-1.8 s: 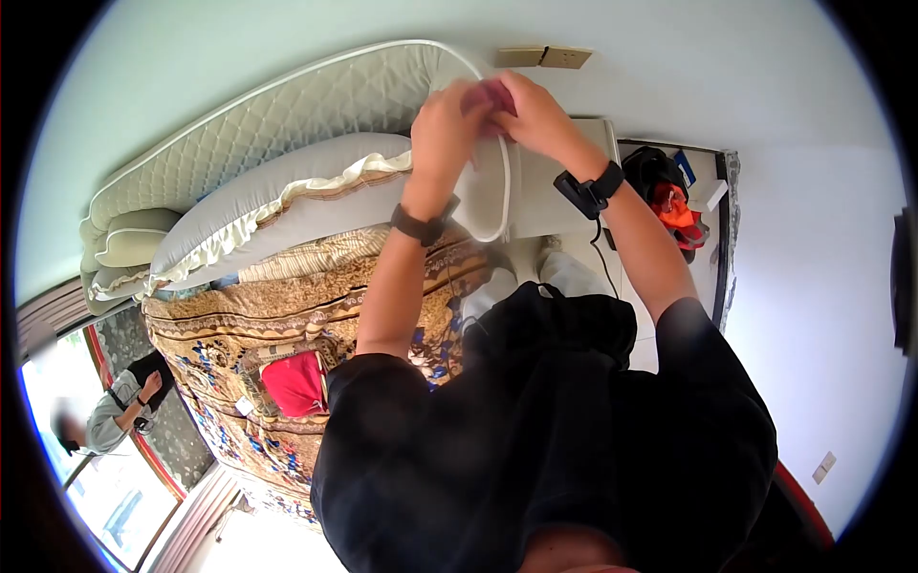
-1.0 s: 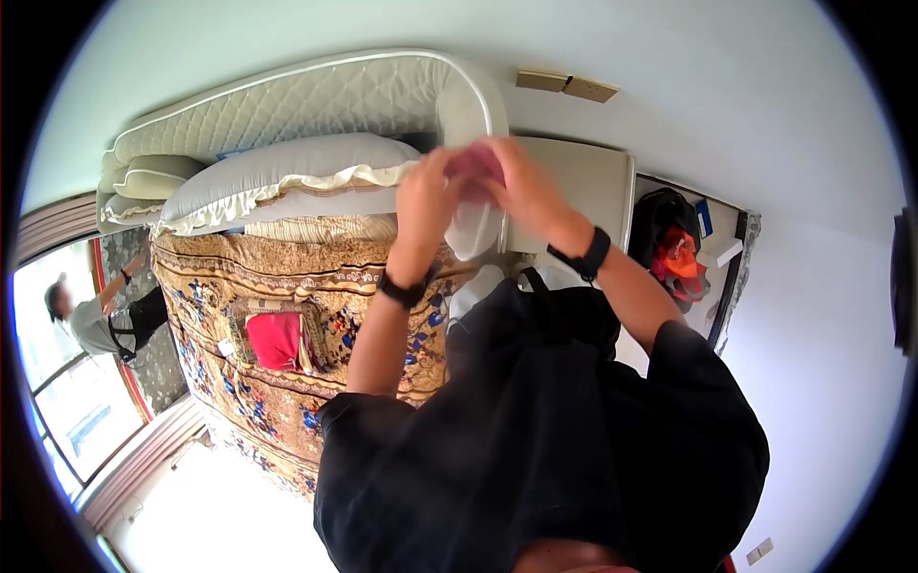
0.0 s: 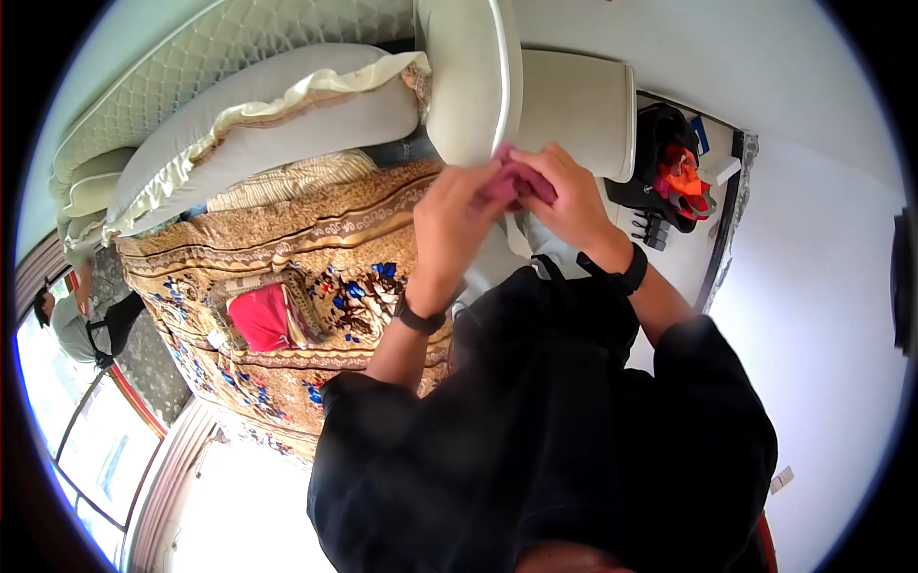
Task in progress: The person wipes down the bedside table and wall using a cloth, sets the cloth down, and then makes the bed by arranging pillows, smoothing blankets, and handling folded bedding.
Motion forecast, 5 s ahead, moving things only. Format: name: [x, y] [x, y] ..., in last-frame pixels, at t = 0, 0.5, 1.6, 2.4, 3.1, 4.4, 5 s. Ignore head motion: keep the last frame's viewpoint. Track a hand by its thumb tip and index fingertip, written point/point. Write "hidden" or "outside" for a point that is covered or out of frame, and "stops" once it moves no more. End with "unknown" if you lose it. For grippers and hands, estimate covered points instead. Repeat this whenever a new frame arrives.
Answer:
small magenta cloth: [515, 178] [575, 131] [611, 67] stops
brown floral blanket: [316, 272] [372, 269] [328, 396] [329, 344] [256, 252] stops
cream floral quilt: hidden hidden [425, 281] [408, 190] [375, 192] [353, 127] [316, 158]
yellow striped pillow: [291, 180] [291, 180] [291, 180] [291, 180] [291, 180] [291, 180] [347, 72]
left hand: [504, 193]/[497, 165] [457, 206]/[450, 195] [314, 435]/[303, 435] [354, 473]/[350, 476] [452, 177]/[436, 181] [465, 85]/[459, 91] [454, 176]/[438, 179]
right hand: [520, 193]/[512, 156] [589, 146]/[601, 122] [514, 237]/[509, 232] [472, 112]/[479, 101] [488, 199]/[489, 187] [505, 74]/[498, 68] [394, 41]/[399, 35]

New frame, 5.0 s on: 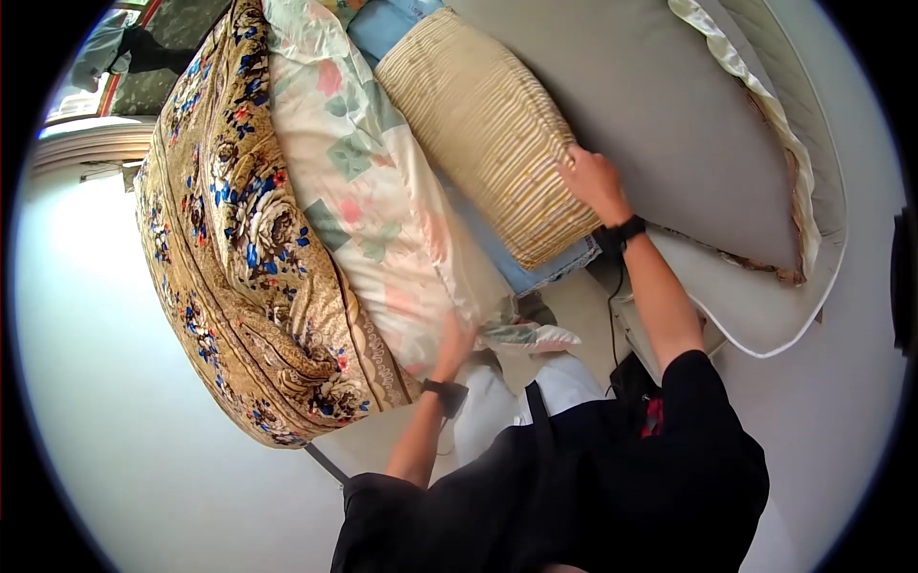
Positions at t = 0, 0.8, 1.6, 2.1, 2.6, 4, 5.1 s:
cream floral quilt: [373, 201] [318, 24] [387, 220] [285, 280] [279, 164] stops
yellow striped pillow: [488, 136] [413, 226] [294, 318] [180, 446] [270, 364] [464, 151] [446, 123]
left hand: [473, 322]/[460, 306] [360, 229]/[341, 216] [256, 381]/[249, 381] [190, 509]/[179, 502] [219, 361]/[206, 345] [433, 190]/[435, 195] [388, 124]/[390, 125]
right hand: [560, 166]/[572, 161] [502, 283]/[506, 245] [458, 241]/[474, 230] [286, 409]/[279, 404] [319, 384]/[313, 371] [548, 169]/[556, 175] [498, 75]/[504, 72]

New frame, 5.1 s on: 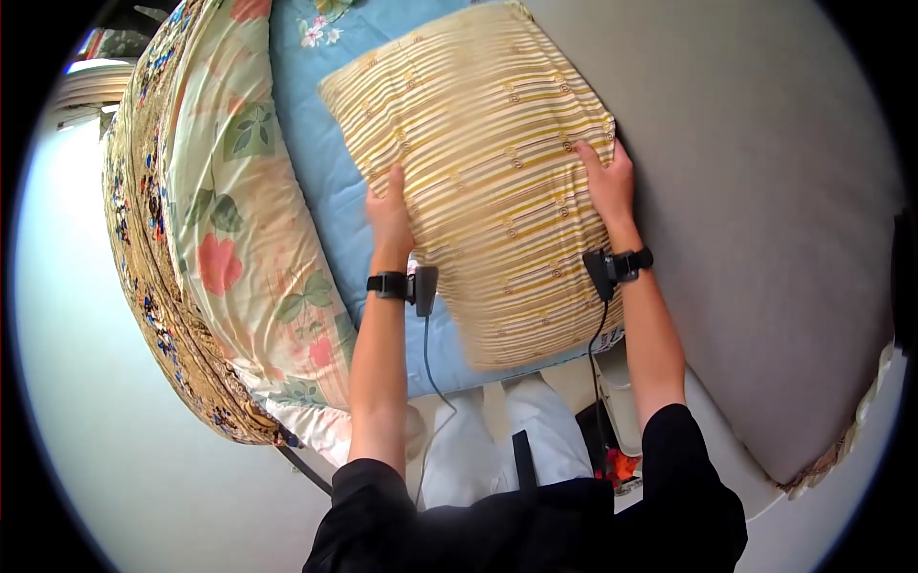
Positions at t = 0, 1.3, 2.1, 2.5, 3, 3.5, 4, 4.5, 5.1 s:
yellow striped pillow: [488, 186] [462, 137] [452, 116] stops
turquoise floral pillow: hidden outside outside [340, 18] [352, 37] [369, 57] [418, 104] [398, 93] outside
left hand: [402, 168]/[403, 163] [337, 81]/[291, 80] unknown
right hand: [581, 143]/[587, 135] [492, 132]/[523, 122] outside [297, 108]/[302, 68] outside [510, 59]/[528, 62] [491, 26]/[495, 43] [462, 28]/[469, 38] outside

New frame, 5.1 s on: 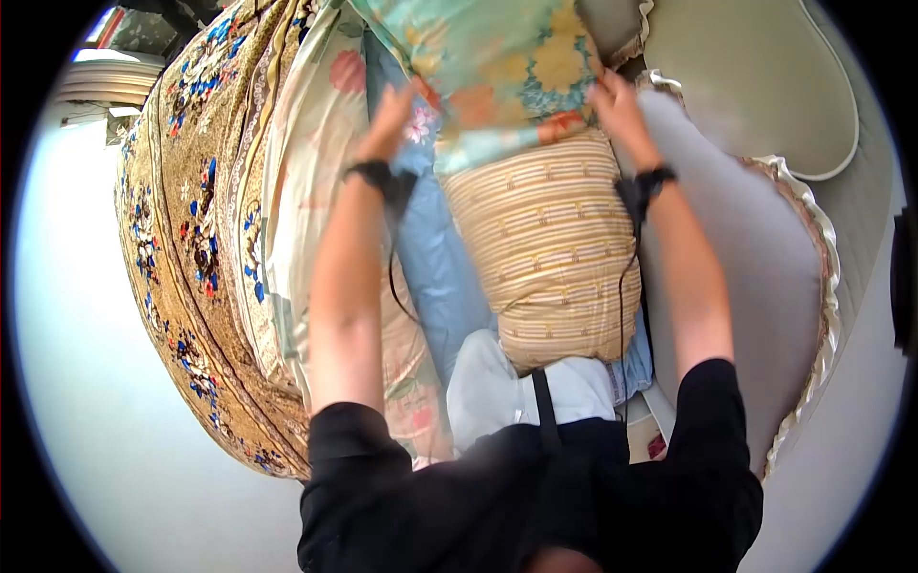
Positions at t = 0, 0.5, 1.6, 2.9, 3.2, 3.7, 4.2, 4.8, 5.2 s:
cream floral quilt: [304, 201] [304, 201] [327, 222] [327, 228] [326, 228] [329, 232] [398, 175] [429, 241] [439, 257]
turquoise floral pillow: [495, 72] [483, 53] [483, 53] [490, 47] [488, 68] stops
left hand: [413, 83]/[407, 88] [449, 114]/[420, 112] [278, 185]/[275, 200] [280, 184]/[278, 197] [280, 184]/[276, 197] [286, 176]/[279, 170] [450, 212]/[430, 185] [547, 379]/[527, 386] [519, 408]/[501, 388]
right hand: [582, 90]/[595, 71] [551, 209]/[581, 180] [558, 209]/[584, 180] [483, 85]/[492, 85] [471, 118]/[477, 113] [582, 293]/[602, 270] [577, 278]/[596, 254] [573, 270]/[592, 245] [572, 272]/[592, 245]

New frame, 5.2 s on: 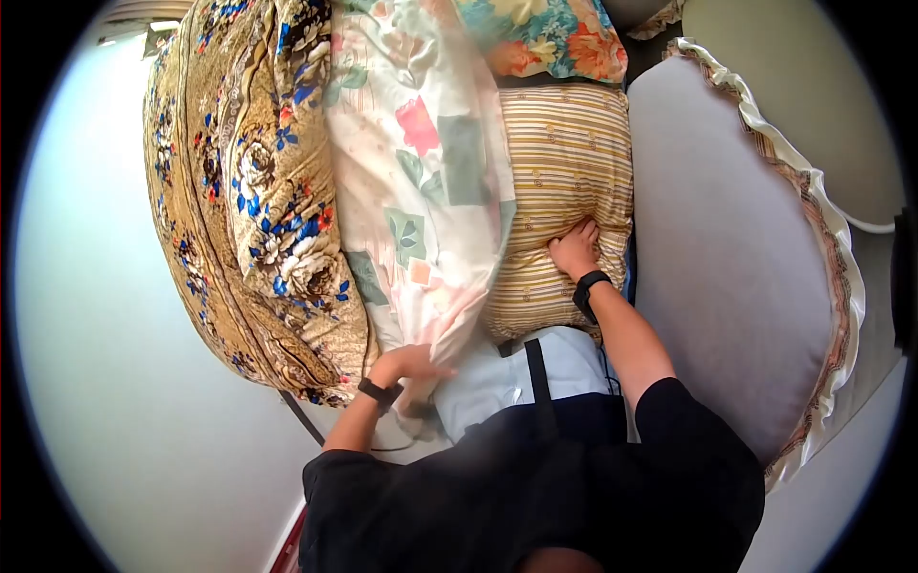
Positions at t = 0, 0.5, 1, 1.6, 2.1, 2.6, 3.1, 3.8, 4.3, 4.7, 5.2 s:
brown floral blanket: [244, 215] [244, 215] [244, 215] [244, 215] [244, 215] [244, 215] [244, 215] [244, 215] [294, 344] [382, 423] [443, 380]
cream floral quilt: [419, 193] [428, 209] [426, 234] [430, 282] [425, 314] [473, 371] [466, 329] [479, 315] [468, 336] [468, 336] hidden
left hand: [452, 367]/[445, 341] [488, 340]/[493, 324] [492, 317]/[485, 293] [502, 301]/[488, 281] [477, 373]/[470, 359] [552, 444]/[543, 442] [534, 392]/[540, 382] [403, 380]/[389, 369] [296, 382]/[295, 374] [469, 488]/[478, 483] [559, 463]/[571, 457]
right hand: [555, 240]/[586, 218] [555, 236]/[586, 216] [552, 218]/[586, 204] [552, 242]/[578, 221] [458, 408]/[477, 385] [552, 444]/[547, 435] [553, 390]/[558, 385] [566, 383]/[576, 381] [524, 412]/[527, 406] [488, 432]/[486, 423] [586, 464]/[577, 451]

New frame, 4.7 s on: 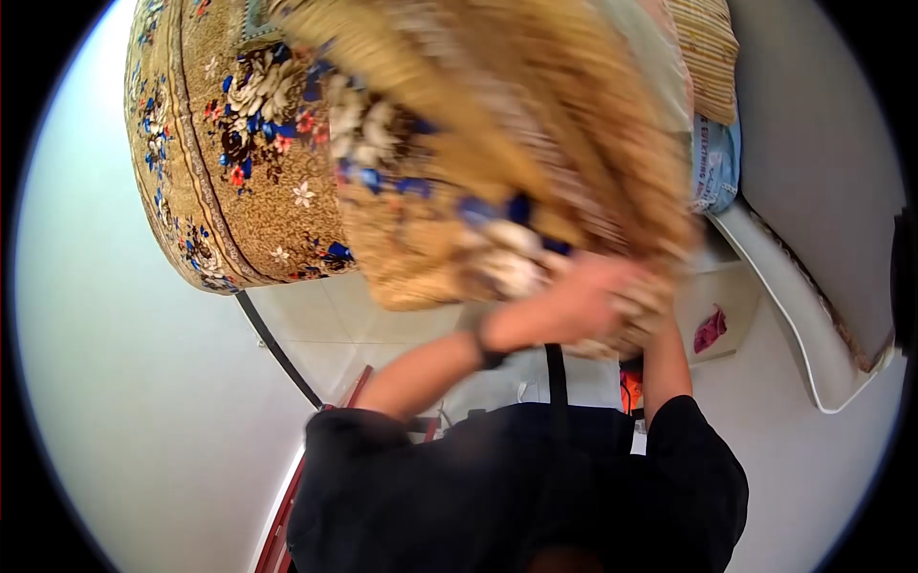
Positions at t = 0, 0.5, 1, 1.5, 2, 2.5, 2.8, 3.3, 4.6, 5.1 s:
brown floral blanket: [416, 158] [496, 136] [519, 129] [431, 141] stops
folded green and red bedding stack: [261, 20] [261, 20] [261, 20] [261, 20] [261, 20] outside outside outside [428, 59] [400, 56]
left hand: [622, 308]/[641, 286] [699, 299]/[711, 288] [708, 299]/[716, 282] [618, 164]/[605, 126] [336, 57]/[353, 58] [262, 14]/[293, 8] [269, 12]/[288, 24] [223, 6]/outside [378, 146]/[383, 140] [404, 73]/[382, 71]
right hand: [620, 196]/[611, 186] [736, 292]/[716, 278] [731, 268]/[724, 265] [681, 190]/[689, 171] [627, 151]/[645, 126] [585, 121]/[631, 123] [542, 112]/[565, 102] [505, 103]/[512, 93] [494, 130]/[527, 91] [517, 121]/[537, 113]

